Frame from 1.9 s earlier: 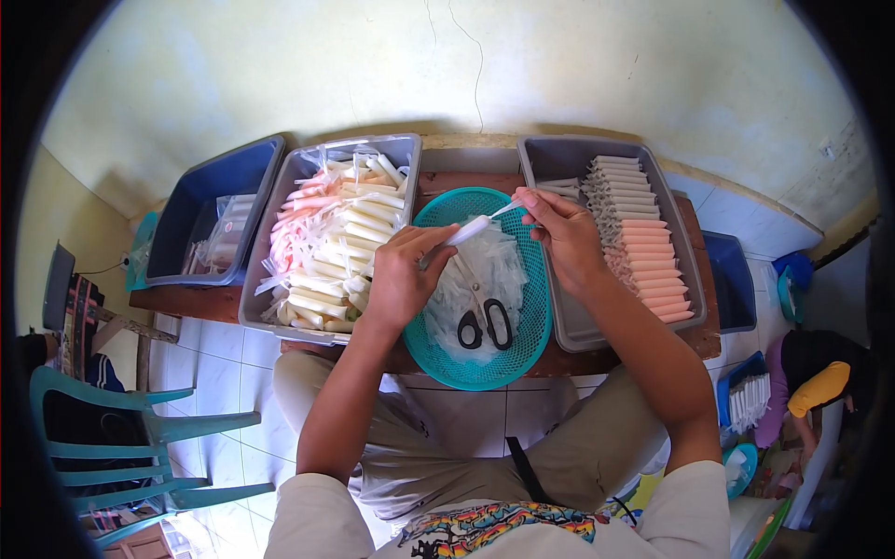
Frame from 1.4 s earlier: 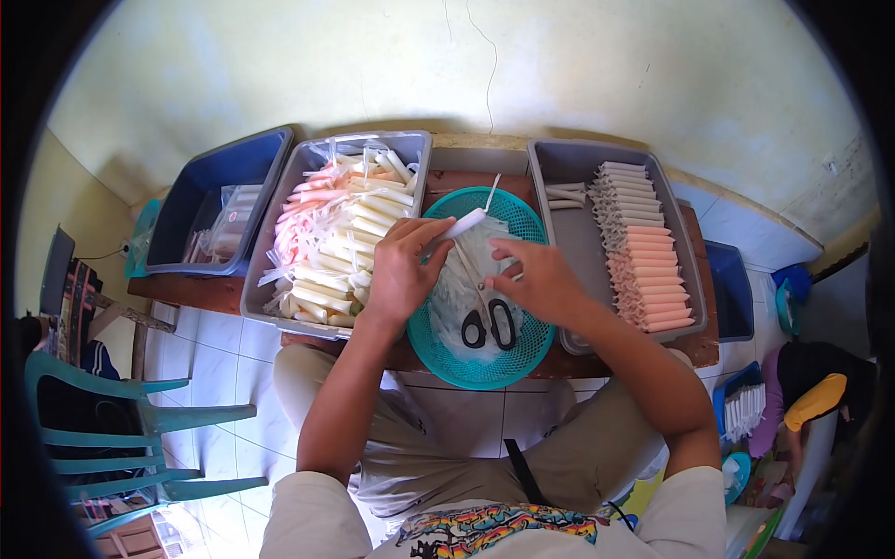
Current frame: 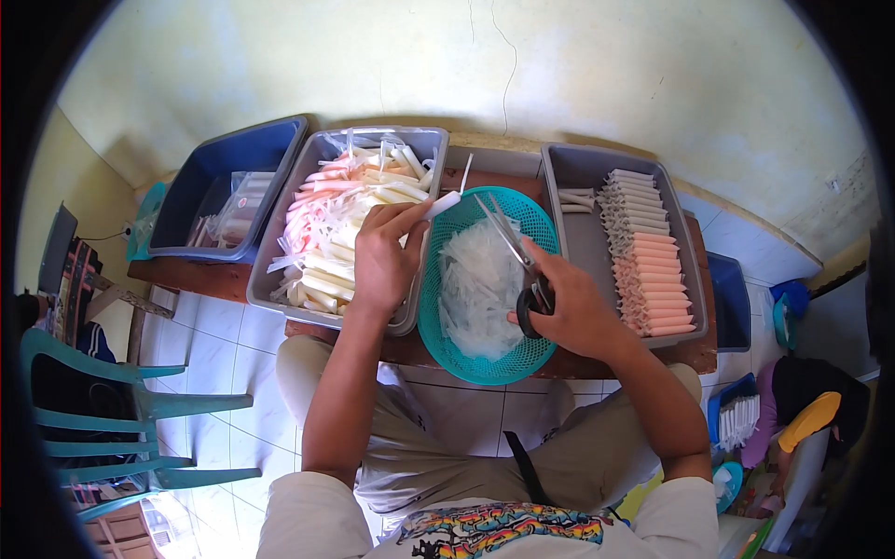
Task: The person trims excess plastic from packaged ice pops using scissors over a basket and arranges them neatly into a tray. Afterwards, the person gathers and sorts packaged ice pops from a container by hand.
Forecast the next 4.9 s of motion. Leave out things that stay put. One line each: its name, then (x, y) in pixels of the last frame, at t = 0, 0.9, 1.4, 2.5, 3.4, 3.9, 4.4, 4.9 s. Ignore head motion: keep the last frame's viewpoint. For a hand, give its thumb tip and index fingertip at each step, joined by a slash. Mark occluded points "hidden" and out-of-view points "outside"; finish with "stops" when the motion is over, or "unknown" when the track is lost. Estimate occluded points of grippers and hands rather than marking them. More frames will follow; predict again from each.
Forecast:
black-handled scissors: (527, 268) (515, 272) (512, 274) (500, 273) (484, 289) (486, 290) (519, 311) (519, 311)
white packaged ice pop: (435, 210) (456, 228) (456, 231) (452, 227) (452, 231) (468, 235) (516, 243) (613, 221)
left hand: (423, 224)/(427, 201) (439, 241)/(448, 221) (437, 243)/(449, 225) (437, 239)/(444, 220) (436, 246)/(443, 224) (454, 253)/(458, 227) (526, 258)/(517, 230) (607, 213)/(599, 199)
right hand: (518, 315)/(528, 235) (500, 321)/(508, 243) (497, 322)/(507, 246) (482, 309)/(500, 250) (481, 322)/(488, 270) (481, 320)/(486, 271) (529, 288)/(540, 266) (631, 244)/(637, 231)

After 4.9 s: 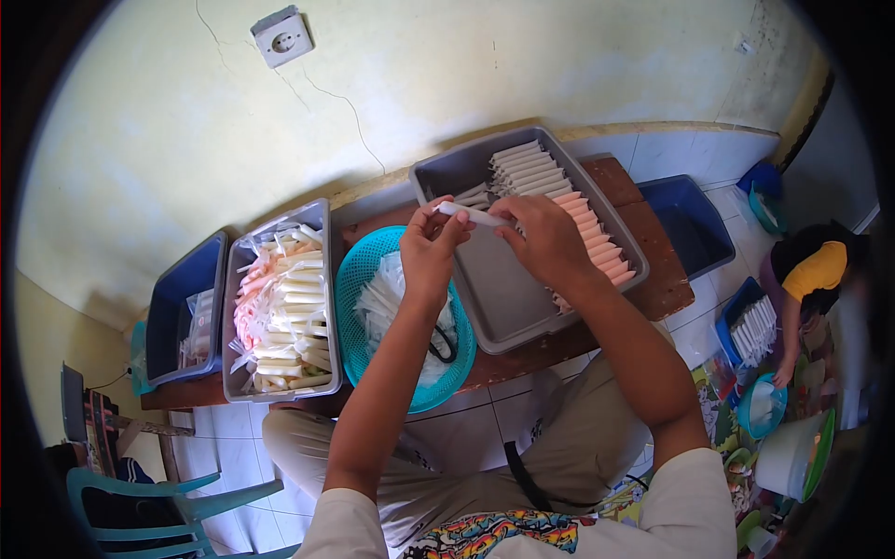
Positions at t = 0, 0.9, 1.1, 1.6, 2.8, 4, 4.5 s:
white packaged ice pop: (473, 215) (511, 147) stops
left hand: (461, 212)/(455, 200) (498, 164)/(492, 151) (498, 163)/(493, 148) (494, 168)/(496, 148) (488, 177)/(494, 151) (460, 202)/(460, 200) (459, 206)/(460, 205)
right hand: (500, 228)/(500, 213) (532, 139)/(527, 138) (530, 142)/(527, 140) (532, 142)/(524, 141) (532, 143)/(523, 142) (483, 184)/(481, 185) (483, 196)/(485, 204)

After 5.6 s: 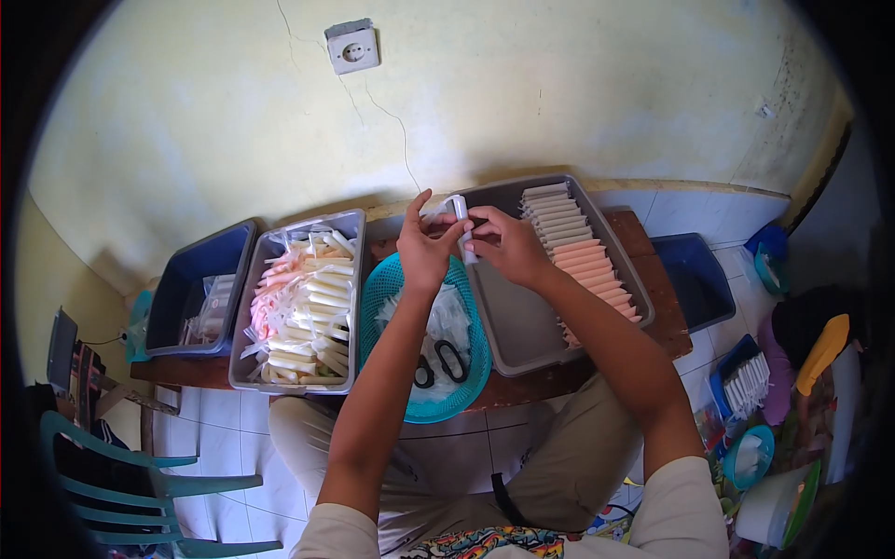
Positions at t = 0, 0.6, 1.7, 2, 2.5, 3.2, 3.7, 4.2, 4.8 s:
black-handled scissors: (431, 345) (431, 345) (431, 345) (431, 345) (420, 341) (422, 334) (413, 324) stops
white packaged ice pop: (464, 228) (428, 257) (405, 278) (383, 280) (385, 287) (378, 285) (343, 292) (369, 300) (367, 301)
left hand: (468, 222)/(436, 195) (427, 270)/(397, 229) (398, 293)/(394, 276) (382, 293)/(375, 274) (381, 297)/(379, 281) (373, 296)/(370, 280) (340, 303)/(336, 290) (363, 308)/(362, 294) (360, 308)/(360, 297)
right hand: (468, 242)/(470, 216) (427, 248)/(431, 240) (418, 258)/(417, 261) (411, 328)/(420, 299) (425, 367)/(429, 327) (428, 366)/(429, 317) (411, 371)/(415, 308) stops

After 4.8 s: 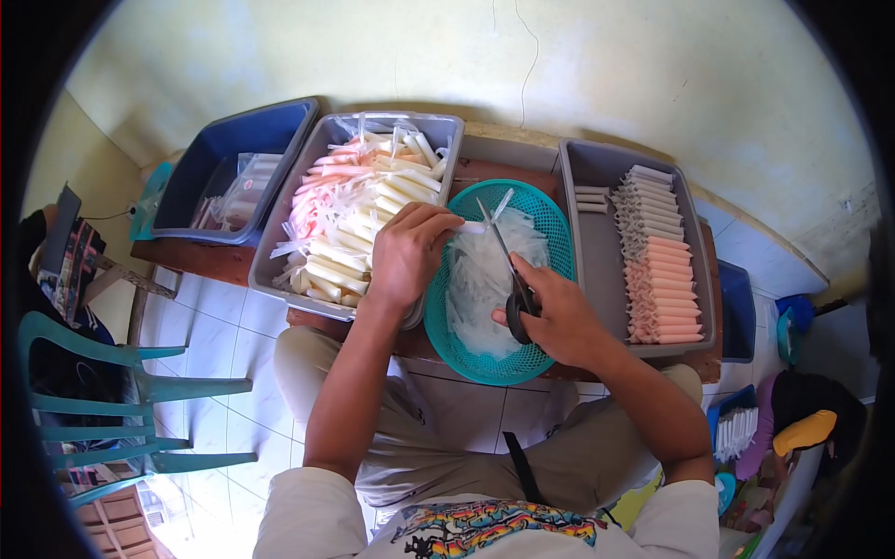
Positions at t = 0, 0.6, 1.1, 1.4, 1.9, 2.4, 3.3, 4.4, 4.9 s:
black-handled scissors: (515, 275) (517, 284) (519, 274) (508, 275) (502, 281) (501, 284) (545, 311) stops
white packaged ice pop: (461, 228) (461, 227) (463, 220) (470, 217) (474, 213) (477, 211) (607, 209) (649, 171) (645, 171)
left hand: (449, 233)/(456, 221) (448, 233)/(456, 221) (450, 230)/(457, 214) (456, 228)/(463, 203) (465, 227)/(469, 199) (467, 226)/(477, 193) (622, 222)/(615, 168) (629, 174)/(629, 164) (629, 185)/(635, 173)
right hand: (496, 319)/(516, 255) (500, 319)/(517, 268) (496, 306)/(520, 256) (495, 308)/(515, 257) (501, 311)/(511, 265) (493, 321)/(506, 271) (614, 262)/(617, 233) (676, 184)/(674, 178) (670, 182)/(665, 179)

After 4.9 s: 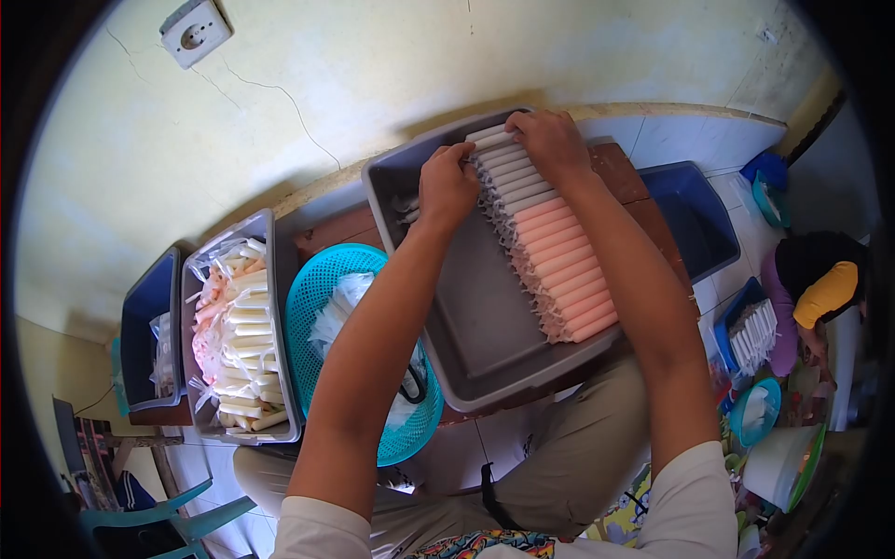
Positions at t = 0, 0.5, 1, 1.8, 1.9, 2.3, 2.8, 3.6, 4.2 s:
white packaged ice pop: (447, 209) (447, 209) (447, 209) (447, 209) (447, 209) (447, 209) (443, 206) (445, 203) (416, 209)
left hand: (467, 164)/(470, 145) (471, 167)/(470, 144) (471, 169)/(470, 144) (443, 174)/(448, 153) (437, 179)/(444, 158) (417, 204)/(423, 204) (421, 214)/(422, 219) (424, 219)/(425, 220) (398, 208)/(387, 184)
right hand: (518, 130)/(512, 129) (521, 130)/(514, 133) (519, 135)/(514, 124) (513, 136)/(505, 121) (506, 137)/(497, 122) (458, 188)/(450, 185) (455, 206)/(460, 212) (455, 207)/(460, 211) (434, 227)/(430, 215)

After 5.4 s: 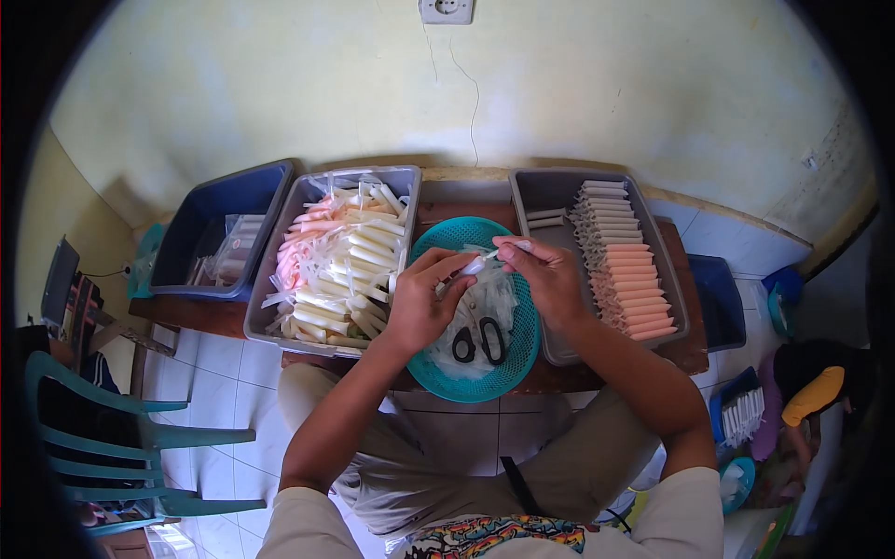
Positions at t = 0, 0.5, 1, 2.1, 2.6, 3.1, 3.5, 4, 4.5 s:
white packaged ice pop: (467, 268) (458, 280) (460, 274) (432, 266) (427, 265) (407, 255) (406, 257) (431, 269) (433, 275)
left hand: (469, 281)/(476, 252) (456, 295)/(467, 266) (453, 295)/(455, 267) (433, 280)/(427, 259) (429, 279)/(423, 257) (407, 271)/(401, 250) (405, 271)/(399, 250) (423, 287)/(425, 263) (426, 293)/(430, 269)
right hand: (503, 251)/(494, 243) (492, 256)/(487, 256) (496, 244)/(493, 240) (465, 344)/(480, 310) (470, 345)/(482, 296) (468, 360)/(477, 294) (463, 364)/(472, 290) (459, 354)/(475, 284) (458, 350)/(477, 283)

